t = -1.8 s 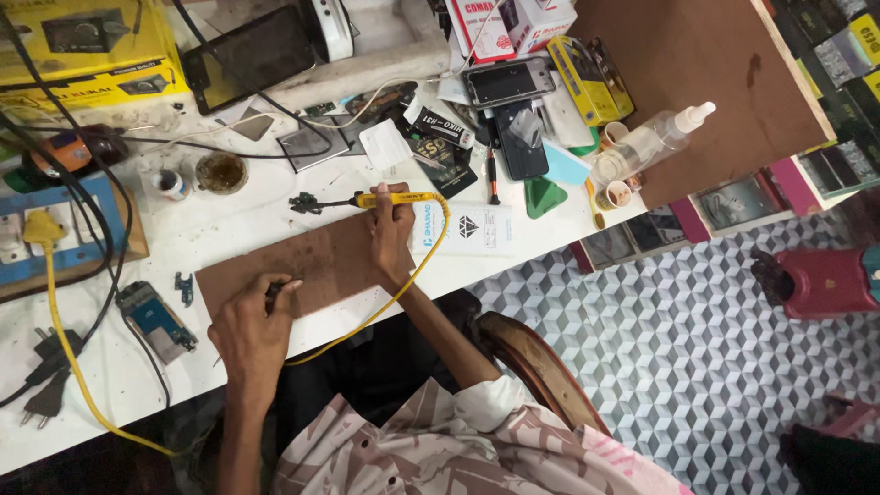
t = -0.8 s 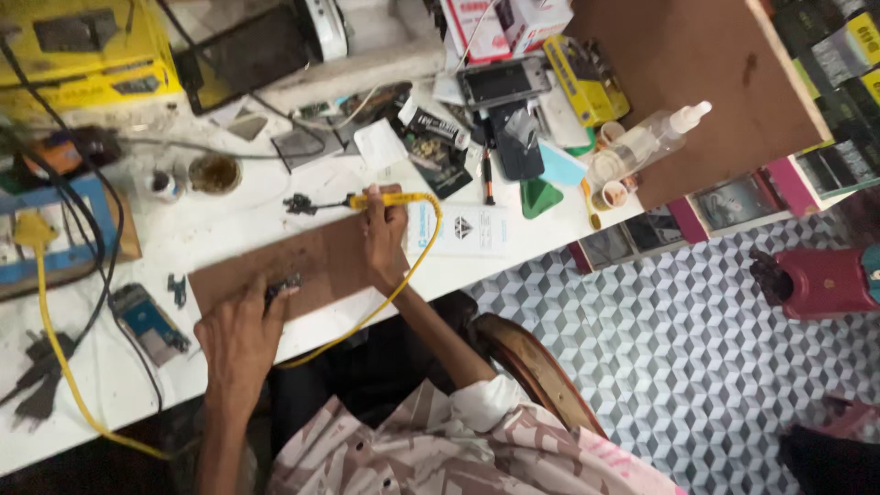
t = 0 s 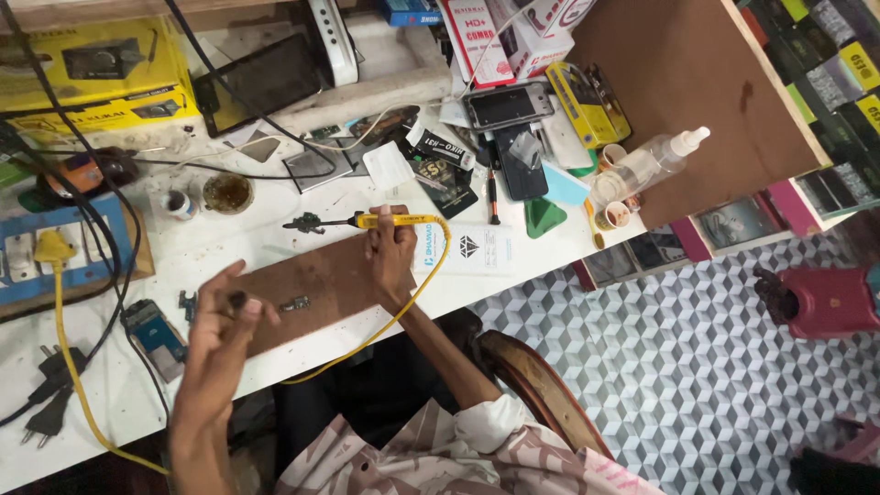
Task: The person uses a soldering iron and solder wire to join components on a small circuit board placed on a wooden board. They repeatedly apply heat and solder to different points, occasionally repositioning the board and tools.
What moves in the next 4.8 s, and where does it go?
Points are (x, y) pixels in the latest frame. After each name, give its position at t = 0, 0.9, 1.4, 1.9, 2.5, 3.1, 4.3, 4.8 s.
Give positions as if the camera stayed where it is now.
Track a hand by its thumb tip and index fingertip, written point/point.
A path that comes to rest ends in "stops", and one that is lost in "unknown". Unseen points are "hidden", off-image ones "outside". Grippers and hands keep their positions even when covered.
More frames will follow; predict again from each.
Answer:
yellow soldering iron: (370, 220) (366, 222) (312, 202) (311, 211) (367, 222) (383, 218) (393, 222) (398, 234)
black and green precision screwdriver: (247, 302) (236, 293) (265, 301) (267, 305) (252, 293) (250, 283) (246, 279) (235, 285)
left hand: (259, 306)/(249, 269) (206, 299)/(227, 293) (223, 289)/(250, 284) (219, 288)/(247, 281) (204, 282)/(223, 276) (200, 275)/(224, 267) (213, 272)/(214, 271) (206, 274)/(220, 265)
right hand: (384, 207)/(368, 216) (387, 216)/(382, 228) (316, 202)/(315, 197) (306, 215)/(307, 202) (384, 216)/(374, 215) (402, 213)/(388, 221) (402, 224)/(391, 211) (431, 231)/(405, 237)

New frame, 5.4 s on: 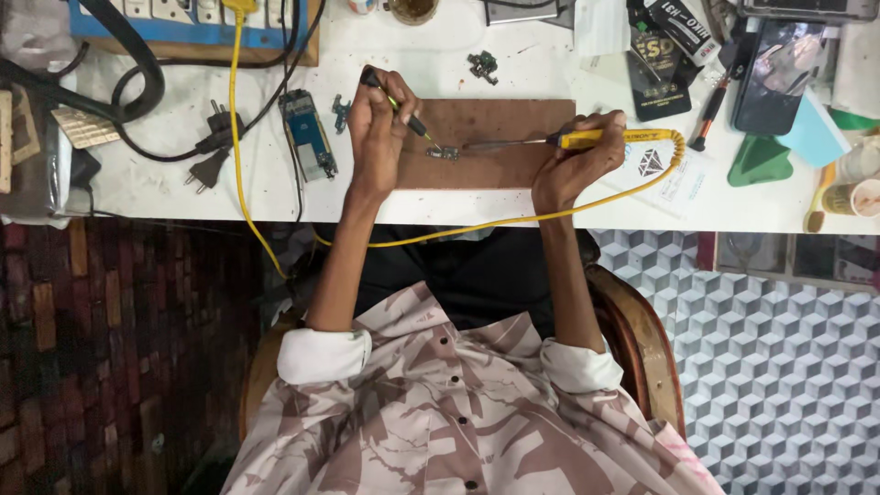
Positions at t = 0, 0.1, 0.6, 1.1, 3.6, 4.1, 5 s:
yellow soldering iron: (575, 139) (575, 136) (567, 134) (564, 132) hidden (467, 127) (488, 111)
black and green precision screwdriver: (404, 114) (406, 108) (410, 113) (416, 113) hidden (471, 365) (408, 168)
left hand: (375, 86)/(399, 100) (378, 85)/(402, 97) (395, 91)/(418, 107) (399, 99)/(416, 111) unknown
right hand: (629, 124)/(587, 130) (626, 122)/(582, 130) (616, 111)/(575, 128) (602, 115)/(573, 127) (471, 133)/(490, 102) (453, 123)/(469, 113) (469, 117)/(477, 84)

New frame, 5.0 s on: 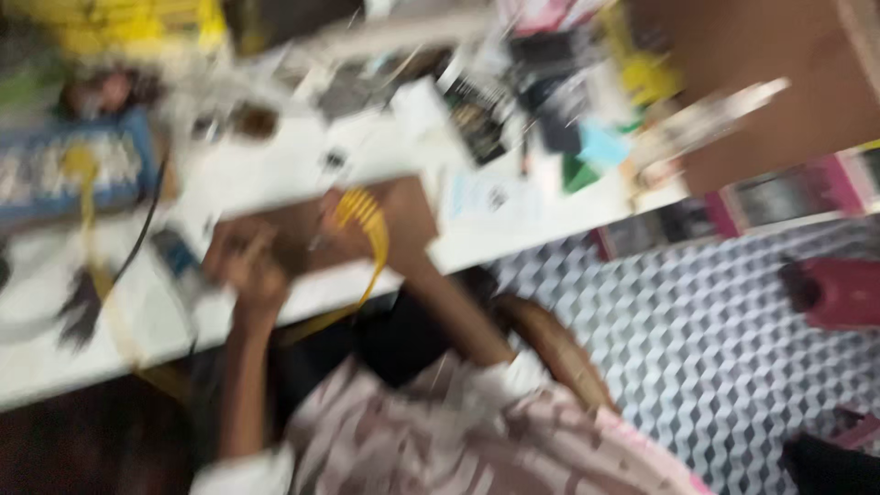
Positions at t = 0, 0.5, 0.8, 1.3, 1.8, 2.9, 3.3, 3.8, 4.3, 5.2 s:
yellow soldering iron: (349, 210) (362, 218) (350, 226) (336, 226) (333, 240) (422, 210) (430, 210) (423, 208) (419, 221) (382, 220)
black and green precision screwdriver: (286, 275) (274, 244) (287, 234) (295, 238) (294, 240) (284, 240) (290, 241) (289, 241) (290, 245) (305, 242)
left hand: (267, 235)/(276, 227) (249, 233)/(275, 229) (268, 229)/(294, 230) (284, 230)/(295, 222) (285, 229)/(289, 219) (274, 228)/(290, 237) (273, 230)/(292, 240) (277, 229)/(291, 240) (279, 230)/(289, 235) (301, 237)/(292, 224)
right hand: (333, 220)/(333, 192) (337, 212)/(351, 229) (328, 223)/(348, 236) (304, 233)/(335, 229) (313, 245)/(330, 247) (440, 196)/(442, 196) (449, 197)/(434, 203) (443, 194)/(432, 205) (435, 201)/(428, 212) (364, 215)/(375, 222)

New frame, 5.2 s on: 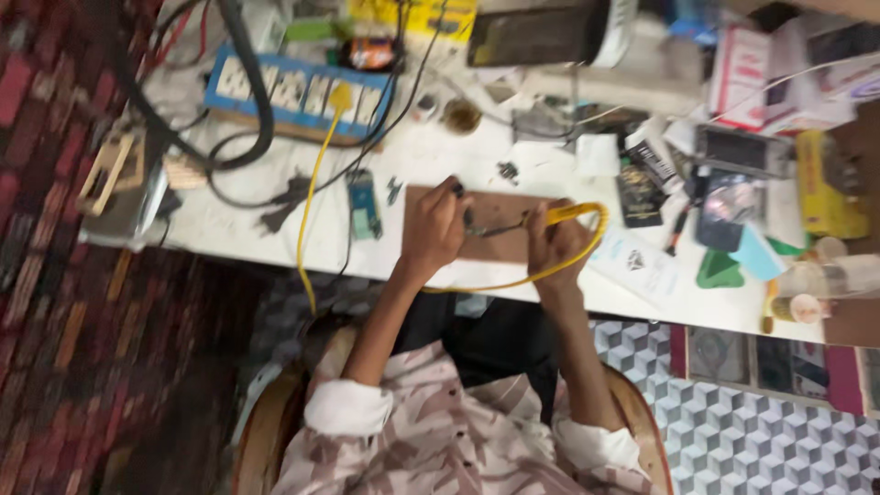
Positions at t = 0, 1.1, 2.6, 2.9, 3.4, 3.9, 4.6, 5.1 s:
yellow soldering iron: (553, 216) (525, 153) (550, 173) (542, 163) (566, 157) (584, 197) stops
black and green precision screwdriver: (465, 208) (464, 212) (457, 202) (457, 201) (447, 196) (456, 196) stops
left hand: (465, 201)/(461, 188) (463, 197)/(465, 207) (453, 185)/(458, 190) (451, 186)/(459, 192) (435, 186)/(448, 186) (449, 182)/(459, 190) stops
right hand: (541, 205)/(544, 215) (523, 154)/(525, 143) (524, 164)/(536, 155) (522, 165)/(533, 156) (558, 169)/(562, 160) (609, 195)/(610, 184) (617, 188)/(594, 195) (617, 187)/(595, 195)

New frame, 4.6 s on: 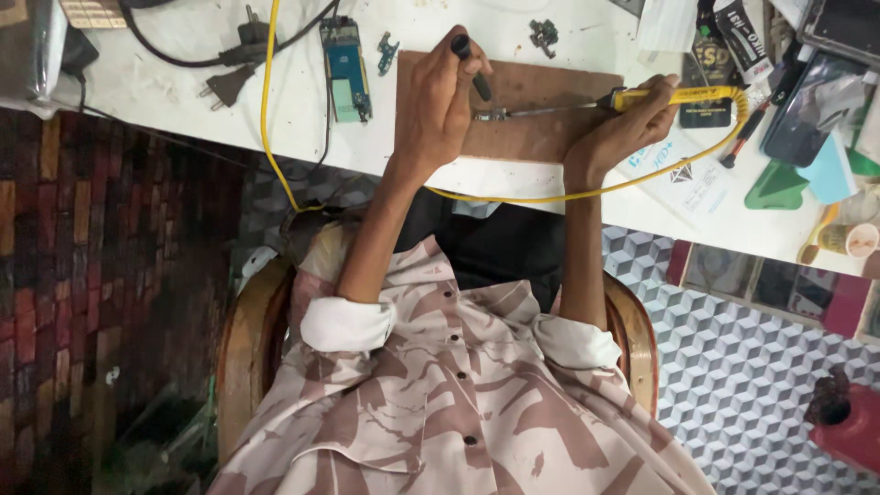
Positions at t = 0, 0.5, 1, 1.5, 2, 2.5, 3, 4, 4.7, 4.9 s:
left hand: (470, 51)/(476, 67) (471, 53)/(470, 70) (469, 56)/(469, 66) (471, 68)/(476, 58) (463, 54)/(470, 62) (465, 70)/(469, 65) (471, 79)/(482, 48) (474, 57)/(469, 81) stops
right hand: (677, 85)/(643, 91) (677, 85)/(644, 92) (683, 78)/(648, 92) (674, 82)/(640, 98) (672, 83)/(639, 99) (668, 84)/(635, 104) (669, 94)/(637, 107) (672, 90)/(638, 107) (668, 94)/(636, 111) (668, 93)/(634, 115)

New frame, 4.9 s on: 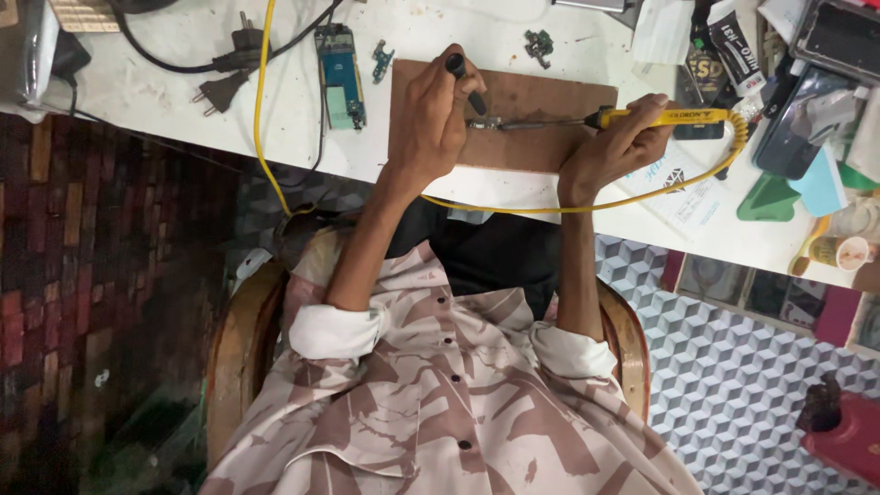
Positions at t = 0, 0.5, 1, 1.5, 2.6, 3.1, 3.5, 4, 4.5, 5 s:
yellow soldering iron: (613, 118) (602, 123) (569, 124) (580, 101) (567, 126) (568, 147) (584, 151) (644, 67) (565, 28) (531, 32)
left hand: (464, 73)/(462, 90) (464, 83)/(470, 76) (454, 109)/(466, 83) (452, 93)/(467, 82) (458, 96)/(476, 83) (455, 98)/(473, 88) (457, 90)/(474, 87) stops
right hand: (661, 106)/(628, 126) (637, 97)/(613, 118) (550, 120)/(562, 113) (556, 101)/(568, 98) (564, 117)/(562, 115) (560, 152)/(561, 127) (580, 138)/(587, 136) (649, 68)/(650, 62) (556, 37)/(558, 29) (520, 36)/(532, 10)

